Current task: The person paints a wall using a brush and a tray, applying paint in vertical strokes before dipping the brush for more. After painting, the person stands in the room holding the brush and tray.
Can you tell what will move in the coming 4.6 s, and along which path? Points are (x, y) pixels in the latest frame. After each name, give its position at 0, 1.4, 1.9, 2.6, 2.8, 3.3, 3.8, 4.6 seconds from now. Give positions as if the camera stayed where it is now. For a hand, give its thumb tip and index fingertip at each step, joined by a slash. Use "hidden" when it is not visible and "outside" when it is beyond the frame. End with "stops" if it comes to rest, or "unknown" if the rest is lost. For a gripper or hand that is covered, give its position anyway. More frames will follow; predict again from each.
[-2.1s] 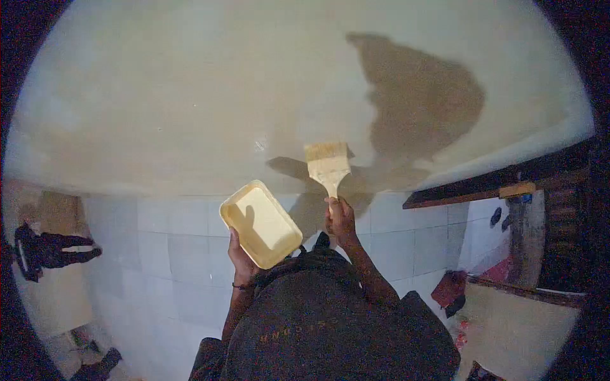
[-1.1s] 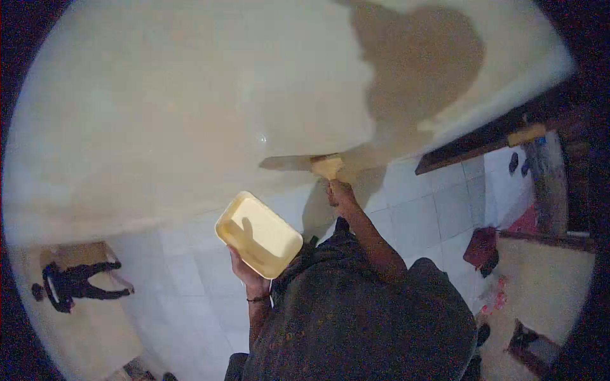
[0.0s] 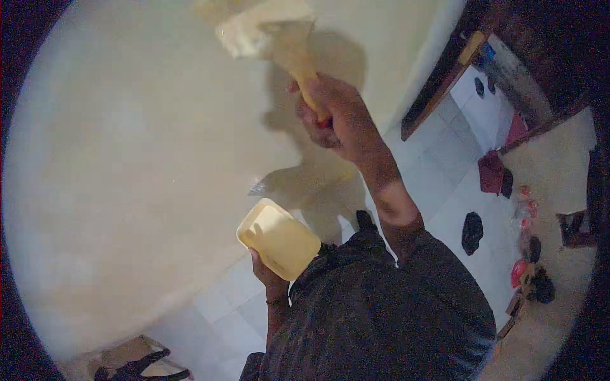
wide paintbrush: (272, 27) (322, 161) (297, 46) (322, 161) (335, 177) (343, 135) outside outside
yellow plastic paint tray: (278, 239) (281, 240) (281, 241) (285, 242) (286, 242) (294, 237) (308, 229) (294, 253)
left hand: (249, 250)/(261, 230) (253, 253)/(262, 233) (251, 252)/(262, 232) (257, 253)/(264, 232) (257, 252)/(267, 231) (259, 245)/(273, 223) (272, 235)/(290, 216) (261, 269)/(273, 247)
right hand: (316, 76)/(293, 88) (328, 184)/(331, 188) (342, 100)/(322, 111) (340, 181)/(337, 190) (337, 195)/(341, 201) (358, 170)/(356, 178) (436, 42)/(414, 43) (215, 42)/(210, 63)

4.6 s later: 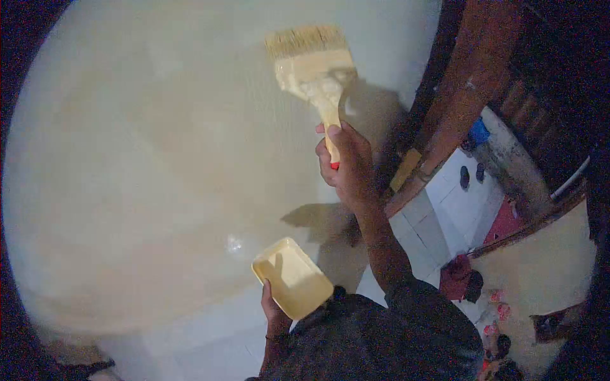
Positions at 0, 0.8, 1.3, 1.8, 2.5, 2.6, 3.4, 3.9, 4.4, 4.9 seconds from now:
wide paintbrush: (316, 74) (241, 185) (247, 162) (271, 211) (212, 81) (203, 76) (248, 145) (277, 199) (294, 226) (310, 254)
yellow plastic paint tray: (293, 278) (282, 285) (290, 299) (283, 298) (287, 303) (286, 303) (284, 302) (275, 303) (270, 308) (275, 301)
left hand: (263, 281)/(275, 268) (260, 290)/(269, 277) (259, 303)/(274, 284) (253, 304)/(269, 284) (257, 310)/(269, 291) (257, 310)/(269, 291) (255, 309)/(267, 291) (245, 308)/(259, 291) (239, 317)/(254, 297) (248, 313)/(260, 294)
right hand: (335, 126)/(319, 130) (264, 227)/(257, 228) (285, 229)/(269, 235) (304, 265)/(291, 271) (247, 165)/(232, 170) (239, 157)/(223, 169) (277, 208)/(265, 213) (300, 238)/(293, 244) (306, 257)/(302, 261) (312, 260)/(314, 263)

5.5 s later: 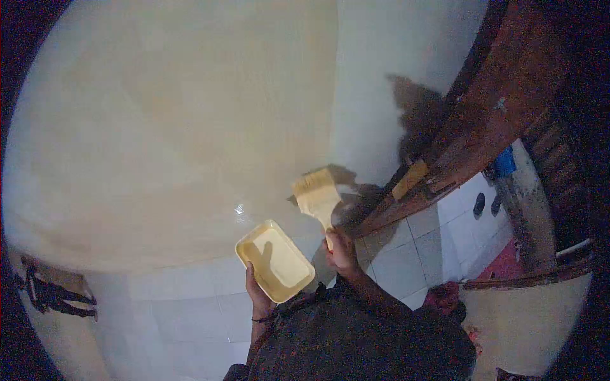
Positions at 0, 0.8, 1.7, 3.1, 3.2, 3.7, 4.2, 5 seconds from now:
wide paintbrush: (318, 198) (310, 61) (316, 180) (312, 213) (312, 206) (335, 73) (324, 123) (326, 223)
right hand: (329, 230)/(323, 234) (324, 119)/(307, 120) (324, 213)/(317, 216) (315, 229)/(312, 234) (316, 226)/(313, 232) (364, 155)/(337, 154) (339, 170)/(326, 172) (326, 237)/(322, 244)

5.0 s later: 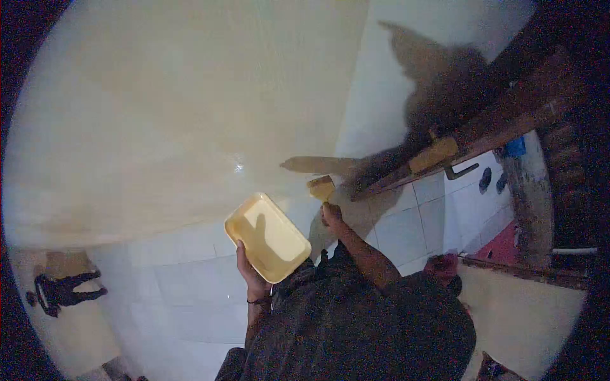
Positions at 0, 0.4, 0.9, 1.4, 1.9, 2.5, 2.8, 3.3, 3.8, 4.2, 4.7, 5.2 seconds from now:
wide paintbrush: (322, 190) (321, 181) (319, 161) (301, 26) (312, 128) (324, 188) (329, 181) (319, 165) outside (323, 112) (319, 187) (318, 176)
left hand: (232, 251)/(248, 235) (231, 249)/(246, 233) (237, 246)/(253, 229) (239, 238)/(256, 222) (238, 238)/(253, 223) (234, 240)/(248, 226) (232, 237)/(246, 224) (234, 237)/(249, 221) (237, 235)/(256, 218) (236, 234)/(253, 219) stops
right hand: (322, 204)/(319, 211) (323, 192)/(321, 197) (332, 197)/(320, 203) (309, 39)/(276, 45) (323, 177)/(316, 177) (327, 204)/(325, 209) (325, 193)/(325, 199) (322, 189)/(316, 193) (352, 59)/(317, 67) (337, 157)/(325, 163) (321, 202)/(316, 208) (319, 193)/(315, 196)

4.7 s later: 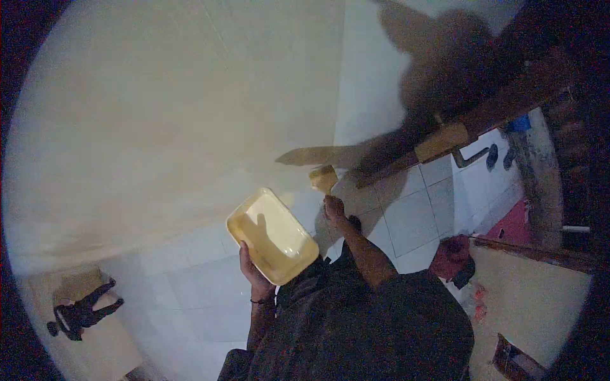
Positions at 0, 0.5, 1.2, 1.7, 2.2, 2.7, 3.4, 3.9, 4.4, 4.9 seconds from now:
wide paintbrush: (324, 180) (322, 170) (289, 20) (300, 106) (320, 187) (317, 168) outside (314, 155) (312, 182) (319, 172)
right hand: (326, 196)/(322, 203) (324, 188)/(320, 191) (275, 93)/(258, 97) (314, 167)/(309, 166) (321, 200)/(321, 206) (320, 180)/(319, 188) (278, 10)/(242, 53) (325, 184)/(321, 189) (314, 188)/(315, 198) (318, 178)/(321, 188)

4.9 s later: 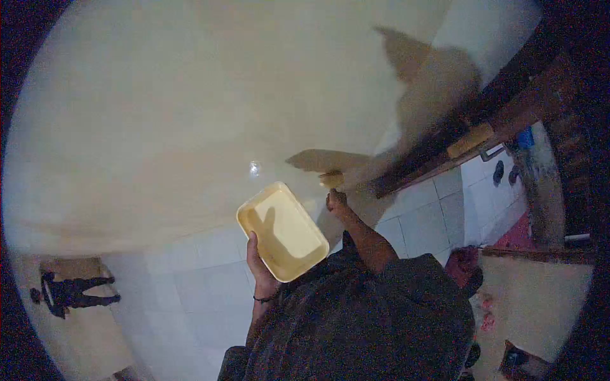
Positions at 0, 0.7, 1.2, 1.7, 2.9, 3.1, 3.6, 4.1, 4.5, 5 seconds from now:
wide paintbrush: (332, 181) outside (325, 103) (327, 180) (308, 77) (323, 22) (318, 148) (324, 191) (326, 180) (331, 97)
right hand: (330, 187)/(332, 197) (378, 82)/(350, 95) (339, 152)/(331, 162) (329, 201)/(328, 207) (324, 140)/(308, 148) (333, 76)/(309, 89) (327, 184)/(320, 193) (327, 202)/(327, 208) (329, 190)/(327, 198) (350, 148)/(336, 159)

